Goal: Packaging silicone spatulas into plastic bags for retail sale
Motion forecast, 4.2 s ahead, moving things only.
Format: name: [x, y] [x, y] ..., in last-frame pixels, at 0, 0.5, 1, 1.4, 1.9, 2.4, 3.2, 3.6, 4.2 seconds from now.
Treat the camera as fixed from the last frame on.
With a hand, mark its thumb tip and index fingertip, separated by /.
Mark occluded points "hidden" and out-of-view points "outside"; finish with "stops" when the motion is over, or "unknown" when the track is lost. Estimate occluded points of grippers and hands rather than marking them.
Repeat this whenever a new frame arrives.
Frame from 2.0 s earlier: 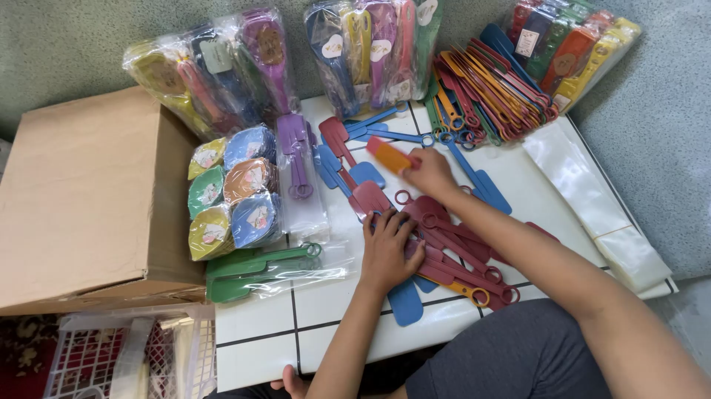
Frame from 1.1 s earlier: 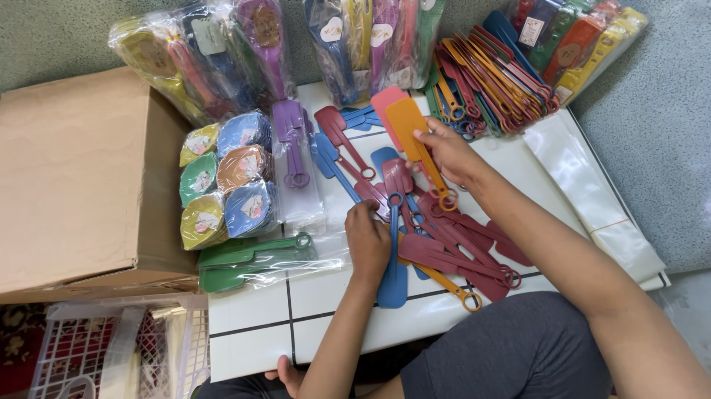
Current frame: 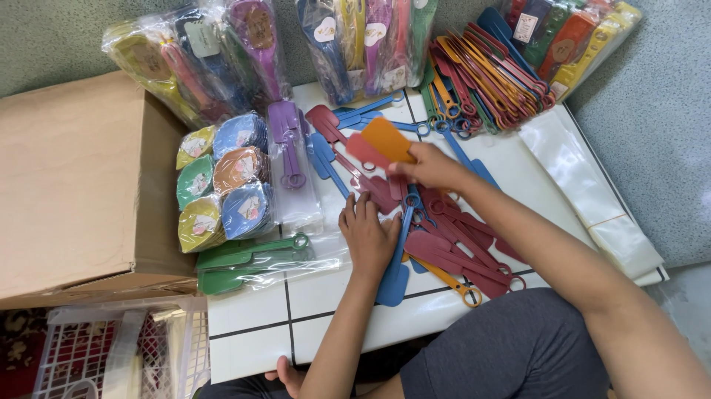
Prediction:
bunch of orange and red spatulas: [393, 153] [415, 144] [401, 151] [372, 191] [420, 129] [463, 73] [436, 87] stops
orange silicone spatula: [440, 275] [440, 275] [440, 275] [440, 275] [440, 275] [440, 275] [440, 275] [440, 275] [416, 240]
heap of dark red spatulas: [461, 244] [461, 244] [461, 244] [461, 244] [461, 244] [461, 244] [461, 244] [449, 228] [445, 208]
left hand: [396, 215]/[379, 211] [398, 215]/[381, 203] [383, 211]/[380, 210] [380, 218]/[379, 219] [401, 213]/[374, 190] [403, 218]/[388, 202] [416, 224]/[405, 209] [378, 211]/[385, 207] [368, 210]/[365, 198]
right hand: [391, 167]/[392, 164] [417, 153]/[422, 159] [393, 163]/[399, 179] [386, 203]/[353, 175] [406, 121]/[400, 129] [453, 65]/[453, 54] [433, 164]/[456, 159] [435, 221]/[430, 181] [438, 237]/[446, 232]

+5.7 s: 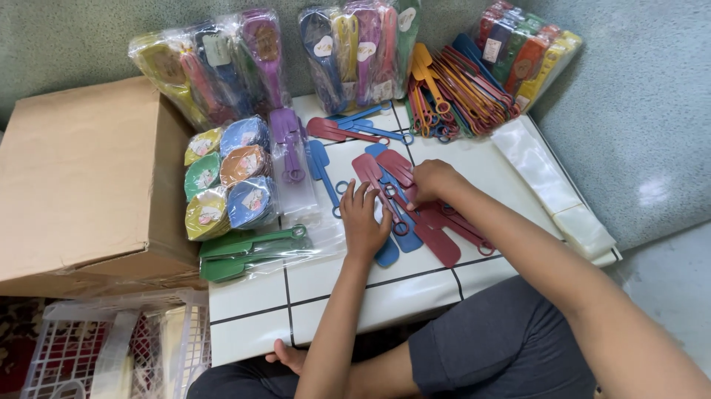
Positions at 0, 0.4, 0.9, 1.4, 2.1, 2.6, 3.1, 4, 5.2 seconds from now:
blue silicone spatula set: [384, 248] [384, 248] [384, 248] [378, 242] [418, 168] [420, 135] [429, 147] [421, 142] [418, 124]
heap of dark red spatulas: [431, 211] [431, 212] [452, 211] stops
left hand: [384, 208]/[379, 192] [383, 206]/[381, 202] [378, 207]/[378, 198] [367, 240]/[380, 229] [419, 187]/[419, 187] [403, 178]/[410, 170] [411, 187]/[415, 178] [392, 169]/[403, 173] [414, 175]/[413, 162]
right hand: [407, 208]/[422, 184] [406, 200]/[415, 179] [405, 191]/[402, 171] [415, 176]/[417, 169] [439, 167]/[432, 160] [424, 151]/[438, 130] [457, 135]/[454, 135] [467, 130]/[460, 120] [442, 132]/[436, 123]

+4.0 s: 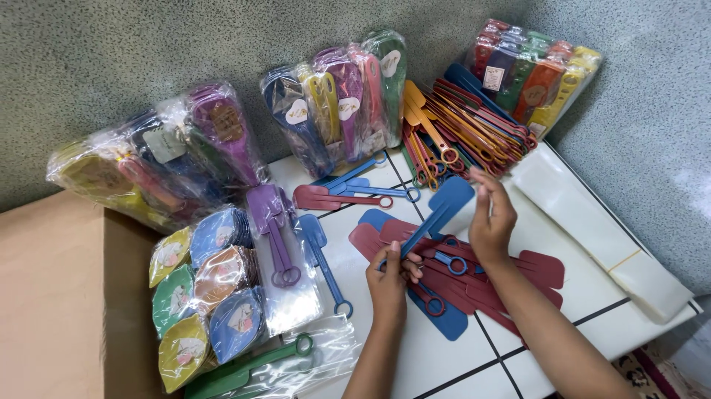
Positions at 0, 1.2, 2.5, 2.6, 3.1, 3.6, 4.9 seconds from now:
blue silicone spatula set: [431, 223] [427, 207] [410, 241] [412, 237] [429, 226] [412, 251] [422, 257]
left hand: [395, 243]/[409, 243] [426, 256]/[421, 237] [377, 252]/[375, 257] [376, 251]/[379, 257] [392, 249]/[402, 263] [348, 257]/[395, 237] [431, 266]/[430, 250]
right hand: [483, 188]/[471, 175] [452, 195]/[439, 175] [443, 241]/[447, 241] [452, 231]/[452, 226] [456, 202]/[449, 200] [426, 232]/[422, 229] [534, 195]/[537, 187]

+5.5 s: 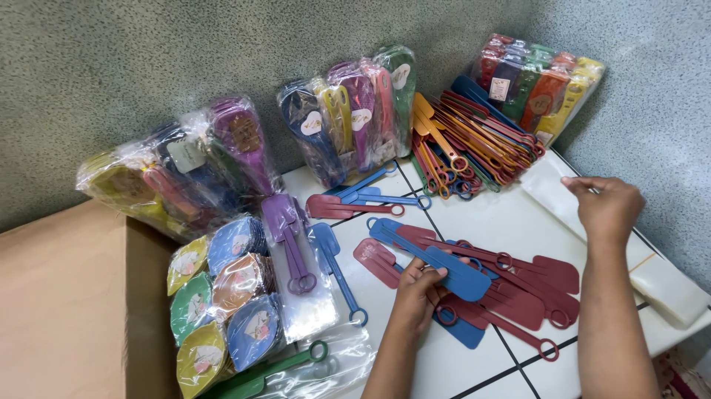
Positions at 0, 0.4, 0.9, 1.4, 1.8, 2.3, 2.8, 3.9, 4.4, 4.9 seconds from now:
blue silicone spatula set: [438, 264] [440, 265] [430, 262] [426, 260] [397, 253] [397, 252] [417, 253] [393, 248] [399, 250] [392, 249]
clear plastic bag: [594, 219] [599, 160] [496, 199] [467, 251] [481, 214] [458, 224] [443, 206] [459, 201] stops
left hand: [446, 269]/[446, 256] [434, 260]/[424, 273] [426, 255]/[442, 248] [423, 250]/[421, 268] [388, 248]/[394, 240] [389, 248]/[397, 229] [408, 241]/[422, 242] [393, 246]/[402, 247] [400, 248]/[408, 245] [390, 249]/[398, 244]
right hand: [566, 177]/[574, 174] [590, 112]/[594, 108] [495, 164]/[485, 159] [459, 239]/[448, 220] [542, 209]/[525, 176] [466, 221]/[451, 243] [435, 223]/[421, 216] [454, 199]/[454, 209] [454, 199]/[450, 209] [447, 204]/[443, 212]

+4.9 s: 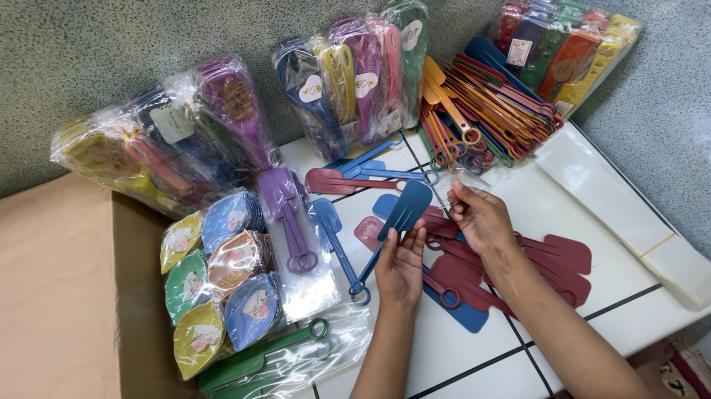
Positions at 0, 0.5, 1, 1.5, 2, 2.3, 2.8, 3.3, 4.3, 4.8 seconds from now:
blue silicone spatula set: [394, 231] [396, 229] [393, 228] [395, 228] [404, 229] [404, 227] [436, 193] [461, 183] [469, 177] [468, 177]
left hand: [393, 230]/[401, 225] [393, 229]/[402, 221] [389, 230]/[398, 222] [393, 230]/[402, 221] [404, 228]/[408, 231] [405, 222]/[411, 230] [362, 237]/[378, 221] [394, 230]/[409, 221] [400, 229]/[408, 217] [400, 230]/[410, 220]
right hand: [455, 182]/[450, 191] [452, 183]/[446, 193] [451, 184]/[442, 194] [449, 185]/[441, 194] [453, 184]/[447, 190] [440, 196]/[440, 205] [464, 180]/[472, 194] [453, 190]/[463, 202] [497, 165]/[496, 184] [489, 166]/[488, 179]

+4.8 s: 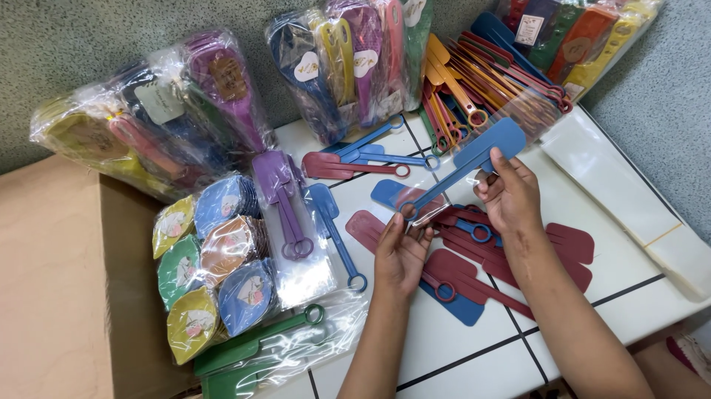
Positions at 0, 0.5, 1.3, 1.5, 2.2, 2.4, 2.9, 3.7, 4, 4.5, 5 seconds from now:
blue silicone spatula set: [471, 163] [474, 161] [463, 142] [488, 125] [406, 168] [382, 178] [379, 145] outside outside outside outside
clear plastic bag: [475, 163] [476, 162] [457, 157] [480, 142] [416, 195] [396, 201] [397, 156] outside outside outside outside
small blue silicone spatula: [334, 234] [334, 234] [334, 234] [334, 234] [334, 234] [334, 234] [334, 234] [334, 234] [334, 234] [334, 234] [391, 144]
left hand: [399, 217]/[410, 207] [406, 216]/[409, 198] [420, 218]/[421, 208] [415, 215]/[421, 202] [423, 218]/[412, 203] [392, 219]/[392, 207] [459, 249]/[454, 246] [452, 245]/[453, 233] [450, 241]/[445, 233] [453, 237]/[444, 223] [396, 221]/[410, 209]
right hand: [494, 152]/[492, 165] [491, 152]/[492, 173] [433, 192]/[429, 178] [454, 178]/[450, 158] [440, 228]/[424, 193] [430, 230]/[416, 206] [460, 186]/[454, 170] [336, 394]/[333, 397] outside/[332, 382] [340, 265]/[352, 262] [420, 192]/[417, 190]

